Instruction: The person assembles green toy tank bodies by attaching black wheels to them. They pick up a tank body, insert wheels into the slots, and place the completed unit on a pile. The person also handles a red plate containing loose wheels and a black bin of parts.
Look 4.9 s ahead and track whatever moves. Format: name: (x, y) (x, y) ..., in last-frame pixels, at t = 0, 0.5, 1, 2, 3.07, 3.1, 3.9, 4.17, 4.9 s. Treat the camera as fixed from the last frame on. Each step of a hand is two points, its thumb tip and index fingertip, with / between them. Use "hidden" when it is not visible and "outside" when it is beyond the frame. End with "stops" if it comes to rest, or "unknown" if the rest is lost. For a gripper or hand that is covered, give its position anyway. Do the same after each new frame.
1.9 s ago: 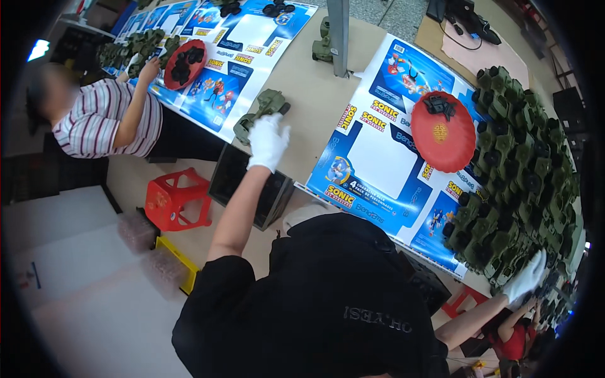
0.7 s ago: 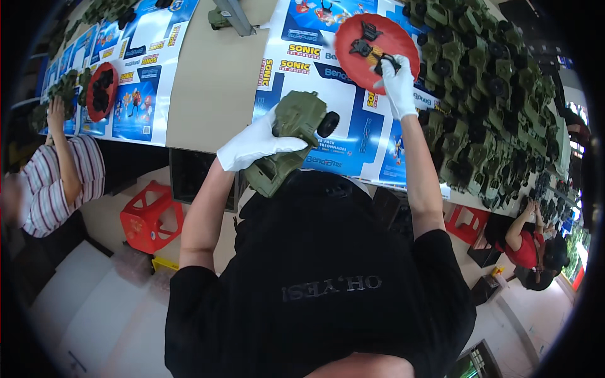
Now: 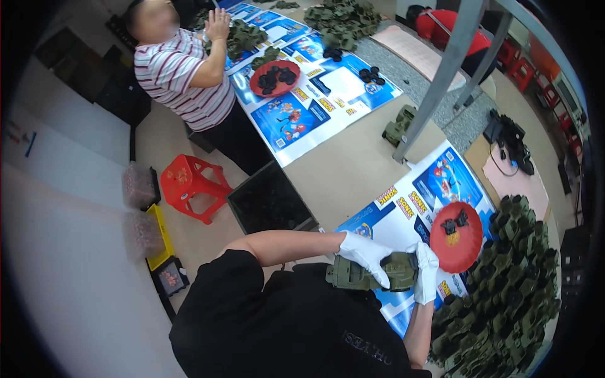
green toy vehicle: (373, 273) (373, 278) (356, 296) (364, 276) (398, 312) (398, 312) (371, 323) (367, 318) (441, 303)
black plastic bumper: (416, 269) (415, 277) (413, 278) (409, 280) (442, 316) (442, 316) hidden hidden (461, 286)
left hand: (384, 288)/(404, 270) (378, 295)/(403, 277) (351, 305)/(390, 282) (369, 290)/(386, 279) (409, 327)/(414, 311) (408, 327)/(414, 310) (358, 314)/(410, 309) (349, 310)/(400, 303) (433, 317)/(450, 282)
right hand: (420, 245)/(408, 253) (429, 257)/(409, 258) (395, 273)/(373, 279) (414, 262)/(402, 262) (457, 310)/(437, 293) (456, 310)/(436, 292) (415, 311)/(394, 305) (407, 311)/(394, 300) (410, 318)/(442, 317)

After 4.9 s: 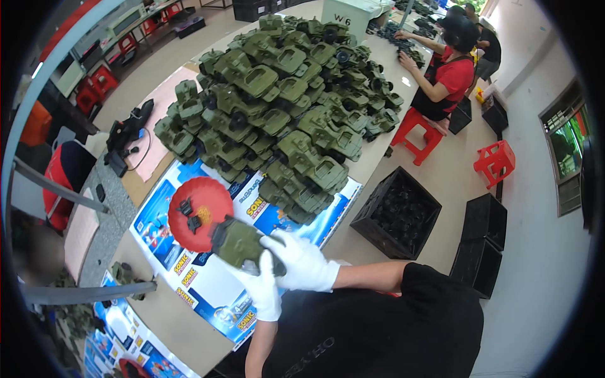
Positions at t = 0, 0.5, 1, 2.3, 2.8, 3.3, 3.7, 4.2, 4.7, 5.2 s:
green toy vehicle: (248, 248) (355, 106) hidden hidden hidden hidden hidden hidden hidden hidden
green toy vehicle: (128, 280) (128, 280) (128, 280) (143, 315) (233, 295) (233, 294) (232, 296) (239, 294) (245, 295) (244, 302)
black plastic bumper: (194, 224) (194, 224) (194, 224) (194, 224) (194, 224) (207, 221) (254, 249) (257, 253) (250, 255) (243, 264)
left hand: (264, 254)/(223, 245) (262, 281)/(244, 269) (245, 292)/(228, 283) (142, 309)/(142, 305) (241, 306)/(224, 301) (248, 293)/(203, 287) (221, 293)/(208, 276) (240, 300)/(230, 288) (259, 298)/(239, 288) (260, 300)/(249, 296)
right hand: (275, 276)/(265, 237) (367, 123)/(368, 100) (376, 95)/(371, 99) (391, 143)/(388, 137) (205, 221)/(200, 213) (213, 228)/(207, 215) (261, 252)/(255, 248) (269, 243)/(257, 254) (260, 263)/(247, 248) (254, 268)/(240, 258)

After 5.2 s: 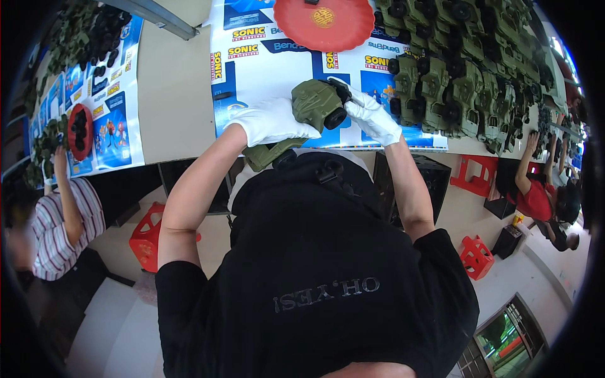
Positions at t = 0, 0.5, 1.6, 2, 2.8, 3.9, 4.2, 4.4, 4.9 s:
green toy vehicle: (295, 123) (235, 113) (204, 137) (261, 136) (266, 146) (279, 149) (280, 157) (292, 132) (302, 67)
black plastic bumper: (339, 91) (280, 59) (281, 77) (322, 85) (317, 95) (338, 143) (321, 113) (304, 87) (270, 38)
left hand: (317, 138)/(297, 121) (247, 112)/(248, 103) (213, 137)/(214, 106) (278, 146)/(257, 112) (286, 148)/(256, 123) (277, 155)/(278, 125) (274, 162)/(283, 135) (284, 140)/(281, 109) (311, 65)/(314, 59)
right hand: (342, 104)/(330, 82) (272, 67)/(275, 57) (250, 90)/(249, 71) (316, 99)/(298, 77) (311, 103)/(291, 88) (314, 80)/(298, 108) (322, 103)/(304, 126) (306, 83)/(294, 105) (306, 113)/(334, 80)

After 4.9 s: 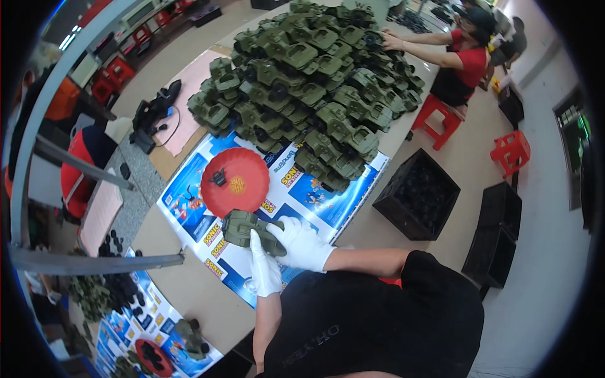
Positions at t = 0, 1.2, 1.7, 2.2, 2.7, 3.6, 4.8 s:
green toy vehicle: hidden (393, 67) (401, 59) (406, 69) (409, 64) stops
green toy vehicle: (253, 233) (401, 52) (401, 49) (401, 49) (401, 49) hidden hidden
green toy vehicle: (409, 136) (409, 136) (409, 136) (409, 136) (409, 136) (409, 136) (463, 92)
left hand: (253, 232)/(254, 223) (302, 198)/(304, 196) (304, 206)/(305, 204) (285, 184)/(286, 184) (274, 154)/(277, 156) (425, 137)/(421, 139) (462, 104)/(467, 99)
right hand: (280, 255)/(273, 225) (410, 56)/(417, 55) (414, 62)/(412, 63) (420, 73)/(418, 82) (423, 185)/(420, 194) (440, 166)/(440, 169) (451, 169)/(450, 171)

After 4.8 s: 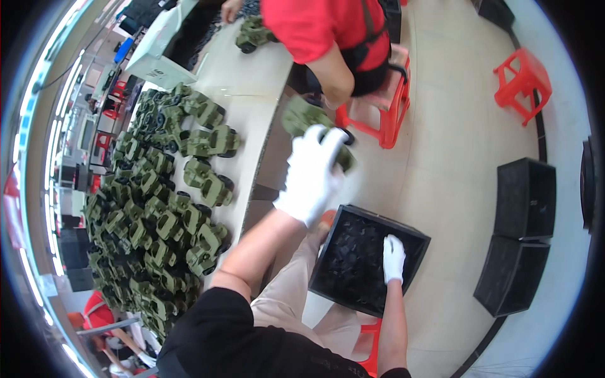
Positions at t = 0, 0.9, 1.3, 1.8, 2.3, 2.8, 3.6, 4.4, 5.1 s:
green toy vehicle: (207, 249) (207, 249) (207, 249) (213, 257) (210, 177) hidden hidden hidden hidden
black toy wheel: hidden hidden hidden hidden hidden hidden outside (282, 356) hidden
left hand: (332, 162)/(343, 137) (257, 344)/(253, 333) (192, 356)/(171, 353) (210, 349)/(193, 342) (217, 352)/(209, 347) (204, 344)/(197, 342) (276, 376)/(281, 376) (292, 366)/(296, 368) outside
right hand: (388, 241)/(390, 238) (336, 296)/(341, 288) (247, 267)/(234, 246) (242, 263)/(235, 234) (235, 180)/(230, 146) (227, 167)/(222, 152) (271, 350)/(272, 343) (289, 334)/(286, 332) outside

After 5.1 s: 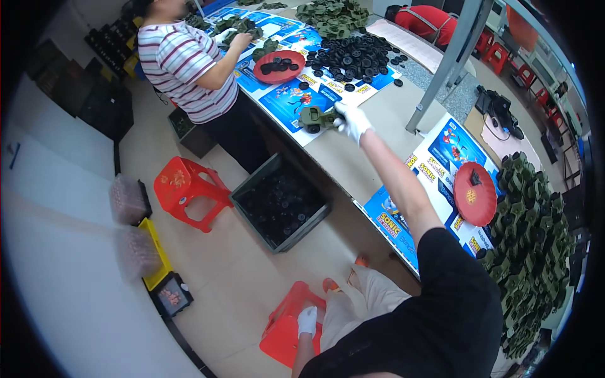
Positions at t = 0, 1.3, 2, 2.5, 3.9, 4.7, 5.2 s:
black plastic bumper: (475, 178) (475, 178) (467, 182) (486, 191) (414, 196) (449, 219) (473, 235)
green toy vehicle: (319, 118) (319, 118) (319, 118) (319, 118) (319, 118) (421, 205) (445, 205)
green toy vehicle: hidden hidden hidden hidden (366, 135) (407, 187) (423, 193)
left hand: (315, 308)/(313, 307) (415, 220)/(411, 220) (402, 252)/(396, 246) (393, 208)/(387, 206) (362, 132)/(357, 124) (413, 192)/(400, 188) (433, 201)/(432, 191)
right hand: (336, 105)/(334, 108) (428, 262)/(425, 260) (461, 187)/(466, 179) (480, 191)/(483, 188) (411, 189)/(409, 185) (434, 210)/(436, 186) (491, 223)/(474, 221)

